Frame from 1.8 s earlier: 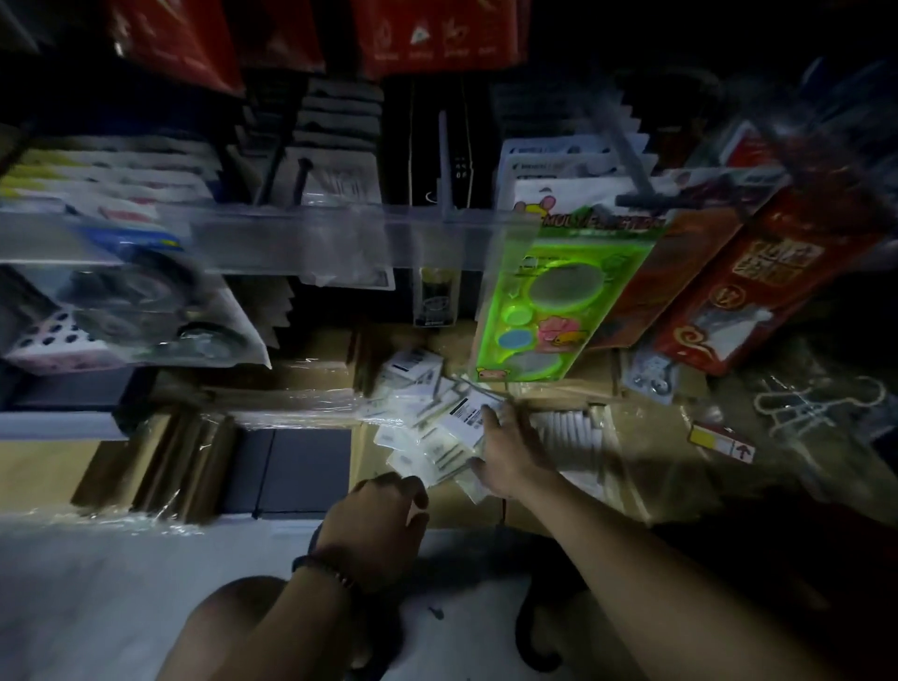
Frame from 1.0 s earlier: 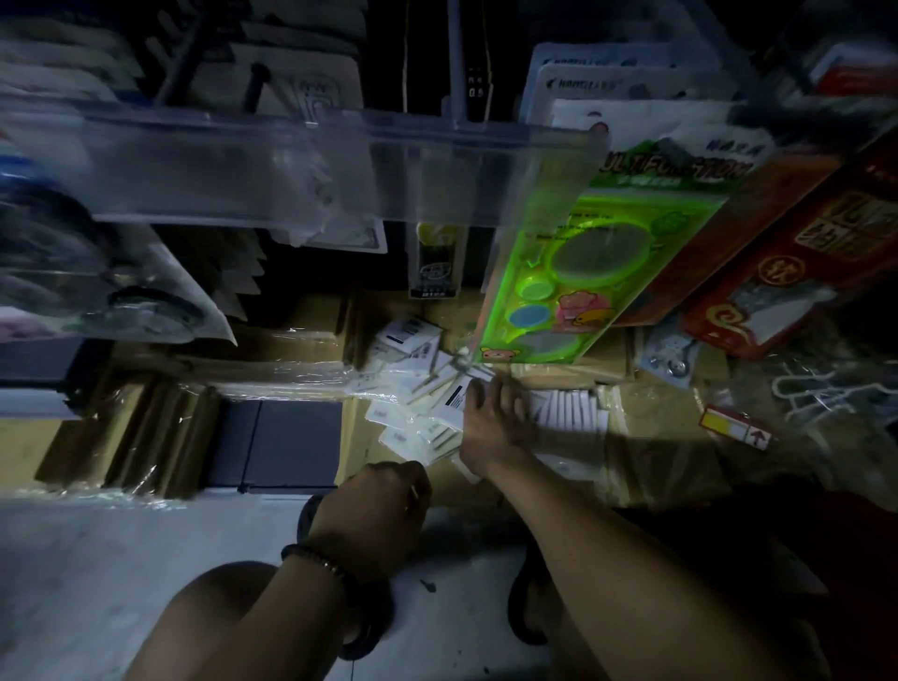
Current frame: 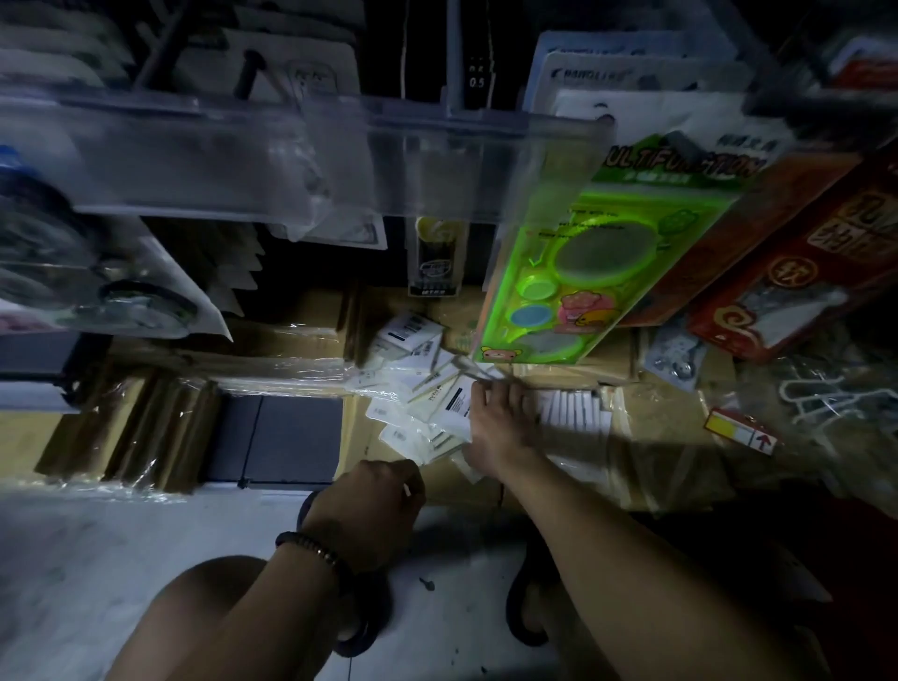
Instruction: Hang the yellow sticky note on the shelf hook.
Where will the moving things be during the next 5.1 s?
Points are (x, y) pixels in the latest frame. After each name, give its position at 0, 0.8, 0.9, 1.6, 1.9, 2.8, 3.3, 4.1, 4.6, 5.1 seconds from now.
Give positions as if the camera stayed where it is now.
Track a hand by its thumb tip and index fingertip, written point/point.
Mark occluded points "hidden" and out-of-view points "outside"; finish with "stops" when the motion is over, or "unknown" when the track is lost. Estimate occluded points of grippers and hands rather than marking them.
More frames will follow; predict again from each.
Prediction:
yellow sticky note pack: hidden (459, 448) (447, 474) outside hidden hidden hidden hidden hidden hidden
yellow sticky note pack: hidden (475, 430) (477, 436) (565, 643) hidden hidden hidden hidden hidden hidden
yellow sticky note pack: (463, 406) (497, 430) (516, 440) hidden hidden hidden hidden hidden hidden hidden
left hand: (417, 489)/(421, 489) (437, 463)/(421, 469) (416, 432)/(422, 459) (420, 575)/(481, 496) (328, 635)/(394, 422) unknown
right hand: (472, 452)/(484, 393) (497, 462)/(506, 470) (492, 483)/(489, 477) (552, 629)/(532, 549) outside unknown

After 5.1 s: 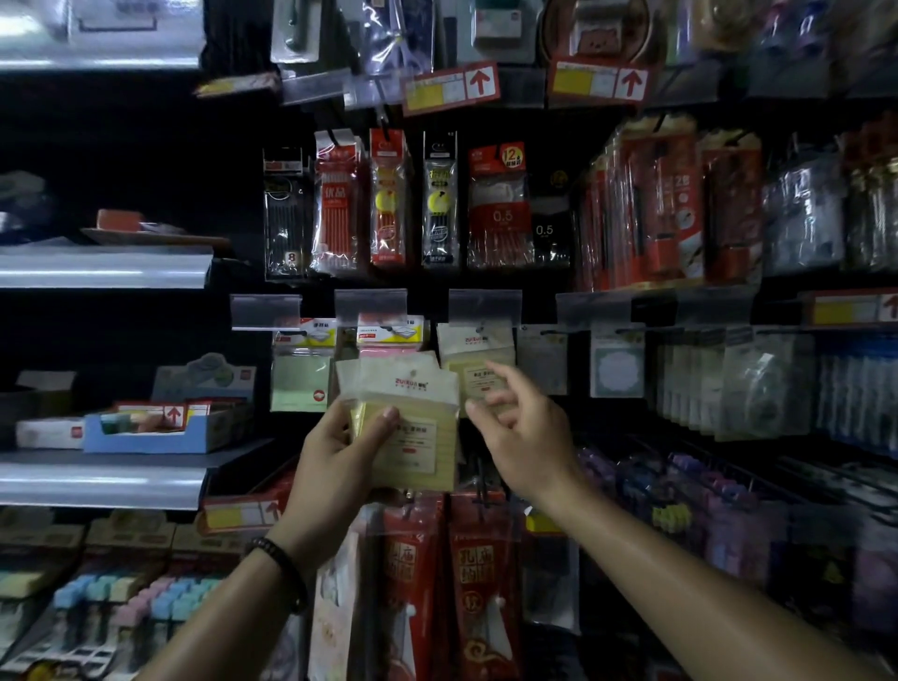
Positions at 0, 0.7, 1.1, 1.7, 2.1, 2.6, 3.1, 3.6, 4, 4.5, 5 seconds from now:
yellow sticky note pack: (407, 428) (475, 402) (478, 363) (478, 373) (483, 360) (483, 360) hidden hidden hidden hidden hidden
yellow sticky note pack: (386, 420) (377, 414) (373, 416) (384, 420) (399, 420) (447, 410) (476, 363) stops
left hand: (391, 412)/(389, 410) (386, 411)/(388, 403) (367, 414)/(362, 407) (380, 421)/(373, 411) (392, 412)/(391, 406) (428, 406)/(419, 393) (434, 445)/(422, 406) (439, 455)/(431, 427) (454, 508)/(442, 475) outside outside
right hand: (472, 398)/(487, 358) (484, 409)/(490, 365) (500, 371)/(504, 334) (505, 371)/(505, 333) (494, 375)/(503, 344) (483, 423)/(490, 374) (500, 377)/(510, 333) (508, 373)/(511, 343) (508, 399)/(512, 368) outside outside

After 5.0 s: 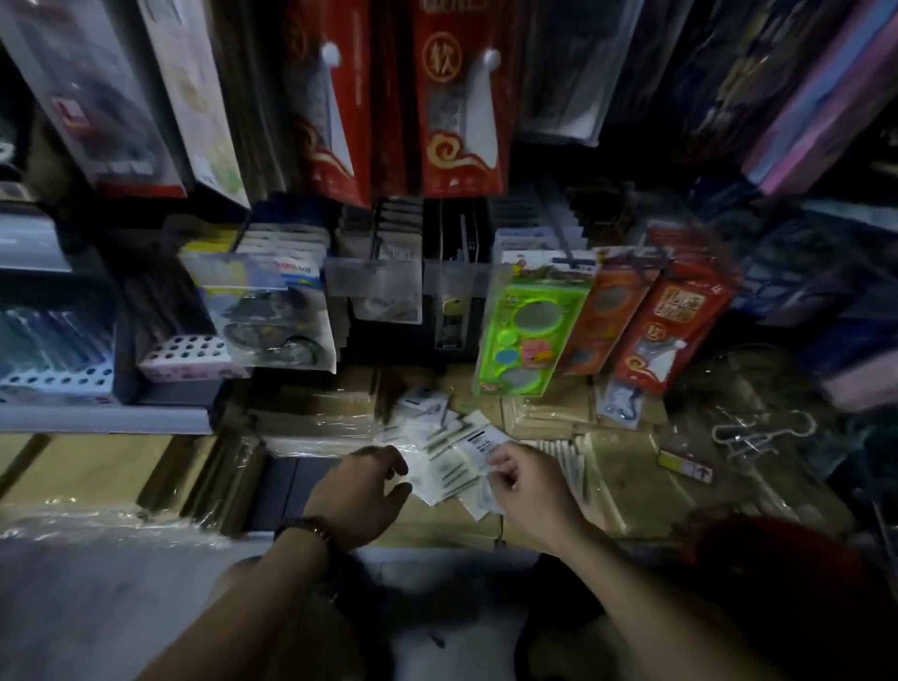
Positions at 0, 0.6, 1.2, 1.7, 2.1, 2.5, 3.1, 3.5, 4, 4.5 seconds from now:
yellow sticky note pack: hidden hidden (438, 421) (462, 457) (477, 471) (500, 489) (493, 446) (548, 229) hidden hidden
yellow sticky note pack: hidden hidden hidden (440, 450) (453, 460) (469, 484) (429, 457) (398, 262) hidden hidden
yellow sticky note pack: hidden hidden hidden (432, 438) (450, 441) (482, 460) (416, 410) (374, 163) hidden hidden
left hand: (412, 482)/(409, 470) (399, 481)/(397, 473) (408, 477)/(407, 472) (437, 481)/(429, 493) (448, 483)/(457, 474) (477, 488)/(466, 478) (432, 469)/(423, 434) (407, 274)/(375, 191) unknown
right hand: (491, 474)/(485, 465) (438, 452)/(428, 413) (458, 436)/(448, 424) (482, 458)/(476, 457) (499, 476)/(490, 474) (506, 483)/(516, 458) (522, 461)/(537, 403) (596, 258)/(605, 131) unknown

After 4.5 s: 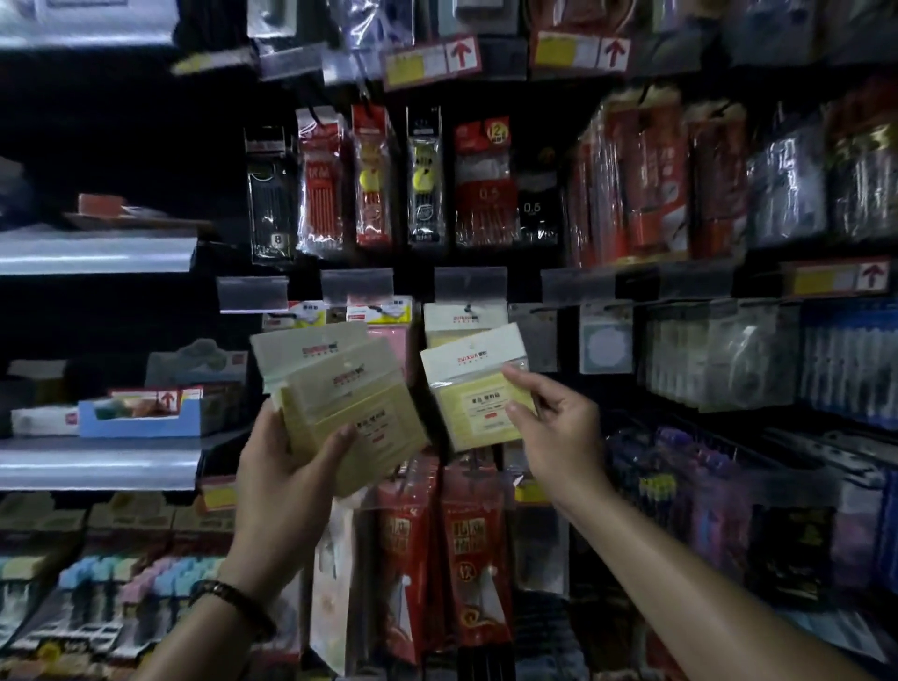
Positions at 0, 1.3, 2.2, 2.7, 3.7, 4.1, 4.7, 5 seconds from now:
yellow sticky note pack: (480, 388) (466, 346) (451, 308) hidden hidden hidden hidden hidden
yellow sticky note pack: (359, 418) (375, 403) (465, 362) (466, 344) (466, 315) hidden hidden hidden
yellow sticky note pack: (320, 389) (336, 375) (356, 387) (365, 394) (433, 376) (467, 346) stops
left hand: (347, 431)/(325, 390) (359, 413)/(346, 380) (359, 402)/(350, 383) (370, 411)/(362, 394) (423, 389)/(421, 370) (444, 370)/(421, 332) (450, 364)/(441, 316) (447, 371)/(443, 320)
right hand: (509, 405)/(505, 368) (482, 367)/(484, 323) (492, 375)/(497, 325) (487, 356)/(495, 312) (471, 381)/(483, 326) (493, 367)/(497, 318) (495, 358)/(495, 322) (485, 372)/(493, 316)

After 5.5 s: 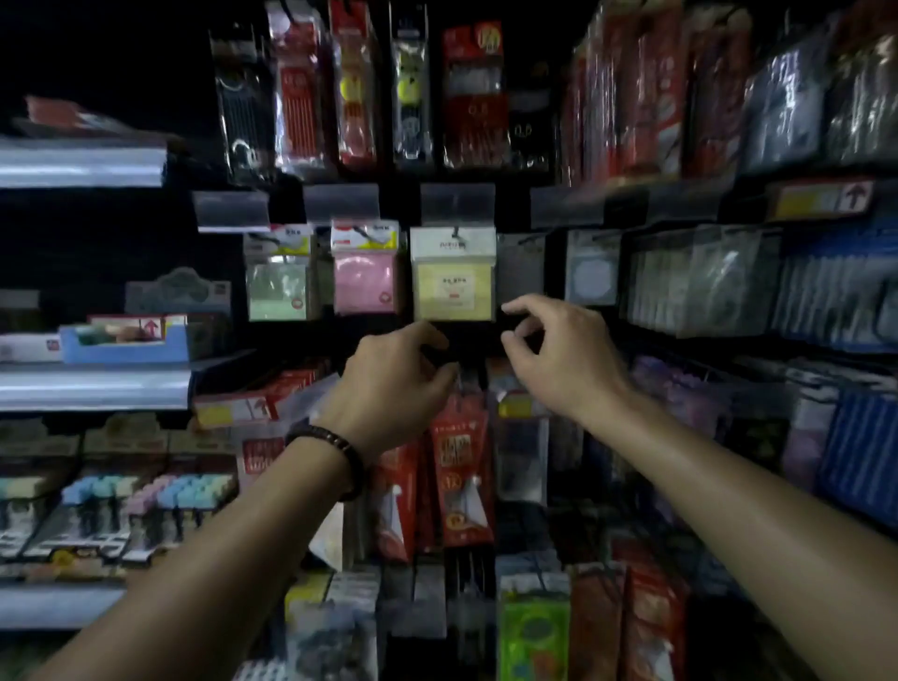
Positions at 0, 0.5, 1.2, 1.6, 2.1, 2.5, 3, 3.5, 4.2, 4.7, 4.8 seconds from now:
yellow sticky note pack: hidden hidden hidden hidden outside outside outside (487, 659) (481, 418) (459, 279) (455, 274)
yellow sticky note pack: hidden hidden outside outside outside outside outside (442, 619) (395, 449) (349, 351) (344, 343)
left hand: (455, 359)/(448, 337) outside outside outside outside outside outside (462, 667)/(455, 643) (403, 447)/(399, 439) (346, 346)/(342, 342) (339, 338)/(337, 332)
right hand: (506, 329)/(505, 305) outside outside outside outside outside outside (519, 663)/(534, 598) (519, 418)/(520, 376) (492, 288)/(494, 247) (488, 279)/(490, 242)

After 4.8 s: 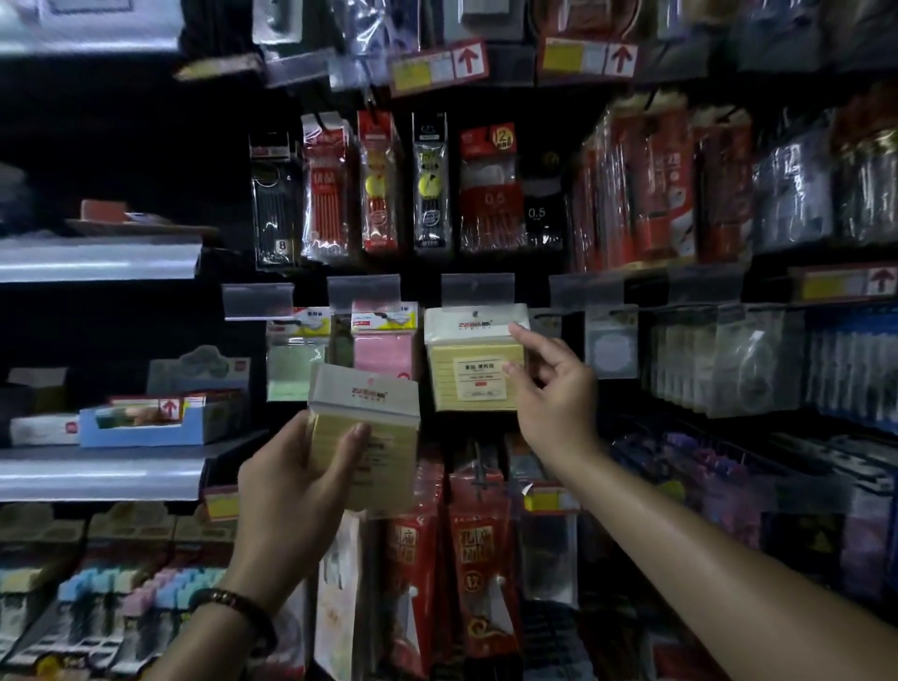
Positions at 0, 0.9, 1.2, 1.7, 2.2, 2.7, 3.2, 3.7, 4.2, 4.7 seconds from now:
yellow sticky note pack: (476, 359) (472, 355) (475, 329) hidden hidden hidden hidden hidden hidden hidden
yellow sticky note pack: (363, 438) (392, 411) (434, 391) (473, 361) (473, 350) (474, 356) (474, 358) hidden hidden hidden
left hand: (359, 433)/(356, 427) (375, 404)/(374, 407) (414, 399)/(417, 385) (452, 390)/(423, 324) (448, 387)/(446, 317) (455, 395)/(455, 331) (454, 431)/(443, 406) outside outside outside
right hand: (509, 364)/(510, 327) (493, 356)/(499, 320) (500, 367)/(487, 332) (516, 370)/(509, 334) (515, 350)/(510, 318) (493, 374)/(501, 321) (521, 401)/(520, 373) outside outside outside

